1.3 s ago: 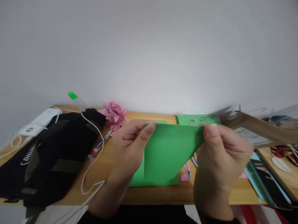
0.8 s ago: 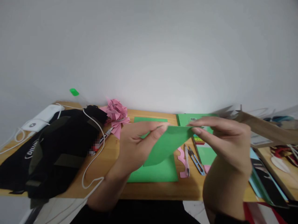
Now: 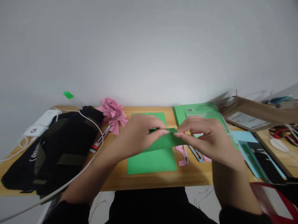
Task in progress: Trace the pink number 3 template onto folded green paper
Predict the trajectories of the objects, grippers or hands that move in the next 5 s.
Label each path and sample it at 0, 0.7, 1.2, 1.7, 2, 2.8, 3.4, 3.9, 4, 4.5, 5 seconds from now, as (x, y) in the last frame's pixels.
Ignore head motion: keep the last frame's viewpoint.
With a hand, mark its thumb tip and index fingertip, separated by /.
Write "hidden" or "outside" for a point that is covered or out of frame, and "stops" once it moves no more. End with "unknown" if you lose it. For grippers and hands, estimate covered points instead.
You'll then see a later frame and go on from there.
folded green paper: (166, 139) (149, 98) (162, 139) (167, 163) (170, 164) (169, 164) (170, 164) (170, 164) (169, 164) (171, 160) (165, 166)
left hand: (167, 130)/(164, 136) (172, 120)/(179, 107) (152, 145)/(151, 135) (167, 204)/(173, 193) (168, 203)/(174, 190) (152, 175)/(157, 167) (151, 171)/(152, 165) (150, 182)/(154, 167) (151, 175)/(154, 167) stops
right hand: (176, 134)/(179, 140) (179, 132)/(181, 139) (172, 153)/(173, 162) (171, 187)/(172, 200) (172, 190)/(172, 203) (171, 189)/(170, 199) (172, 190)/(170, 197) (172, 190)/(170, 198) (176, 191)/(173, 201) (162, 174)/(154, 163) (169, 154)/(163, 144)

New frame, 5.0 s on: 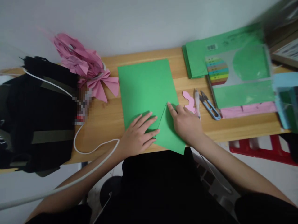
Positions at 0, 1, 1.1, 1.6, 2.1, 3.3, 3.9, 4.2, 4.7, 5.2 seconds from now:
folded green paper: (171, 129) (172, 129) (172, 129) (178, 132) (158, 118) (155, 116) (152, 116) stops
left hand: (155, 139)/(159, 133) (156, 147)/(162, 132) (157, 153)/(161, 137) (177, 157)/(180, 155) (143, 135)/(145, 131) (139, 125)/(141, 118) (140, 125)/(140, 118) (139, 124)/(139, 117) (140, 121)/(137, 120) (140, 121)/(137, 123)
right hand: (176, 116)/(167, 105) (176, 112)/(169, 99) (177, 113)/(170, 100) (215, 138)/(209, 132) (158, 137)/(156, 127) (152, 107)/(157, 112) (151, 107)/(157, 111) (152, 107)/(156, 111) (156, 113)/(156, 116) (152, 111)/(158, 116)

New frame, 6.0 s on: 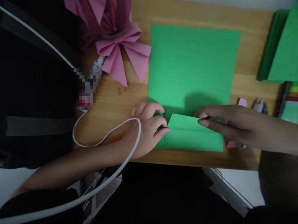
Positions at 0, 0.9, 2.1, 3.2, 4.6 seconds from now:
folded green paper: (191, 131) (193, 125) (191, 125) (195, 122) (196, 123)
left hand: (168, 127)/(163, 128) (163, 117)/(166, 114) (162, 116)/(164, 114) (162, 119)/(165, 113) (149, 129)/(165, 126)
right hand: (200, 123)/(202, 130) (186, 113)/(200, 118) (185, 112)/(198, 118) (170, 144)/(167, 122) (166, 151)/(166, 127)

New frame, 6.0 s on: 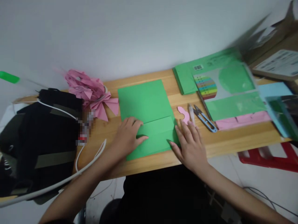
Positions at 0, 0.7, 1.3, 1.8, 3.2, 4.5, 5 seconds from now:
folded green paper: (157, 132) (160, 154) (161, 147) (154, 121) (154, 125) stops
left hand: (145, 136)/(142, 127) (123, 128)/(125, 147) (147, 132)/(145, 123) (139, 136)/(141, 134) (139, 138)/(142, 131) (138, 137)/(142, 133) (136, 138)/(143, 134)
right hand: (169, 142)/(174, 125) (182, 161)/(169, 155) (163, 135)/(161, 128) (154, 113)/(148, 111) (152, 133)/(147, 134) stops

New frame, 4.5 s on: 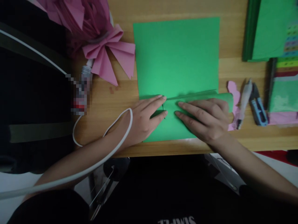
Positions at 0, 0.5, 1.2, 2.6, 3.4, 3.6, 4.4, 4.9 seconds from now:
left hand: (163, 117)/(167, 112) (158, 118)/(167, 114) (157, 118)/(166, 114) (161, 122)/(165, 113) (158, 124)/(166, 116) (157, 125)/(167, 119) (163, 135)/(167, 120) (162, 133)/(167, 122)
right hand: (184, 115)/(175, 116) (183, 115)/(178, 115) (165, 129)/(166, 100) (164, 128)/(168, 100) (161, 137)/(167, 100) (161, 139)/(167, 100) (160, 132)/(169, 98) (179, 129)/(189, 93)

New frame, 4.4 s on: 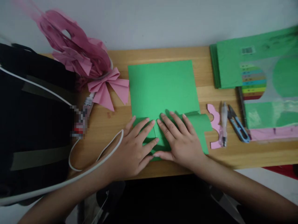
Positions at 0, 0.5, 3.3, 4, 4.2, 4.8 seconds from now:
folded green paper: (183, 126) (177, 129) (195, 128) (186, 116) hidden hidden
left hand: (155, 155)/(158, 140) (154, 153)/(158, 142) (175, 148)/(175, 129) (182, 100)/(173, 101) unknown
right hand: (152, 152)/(158, 121) (169, 149)/(175, 116) (194, 136)/(194, 111) (202, 104)/(192, 110) unknown

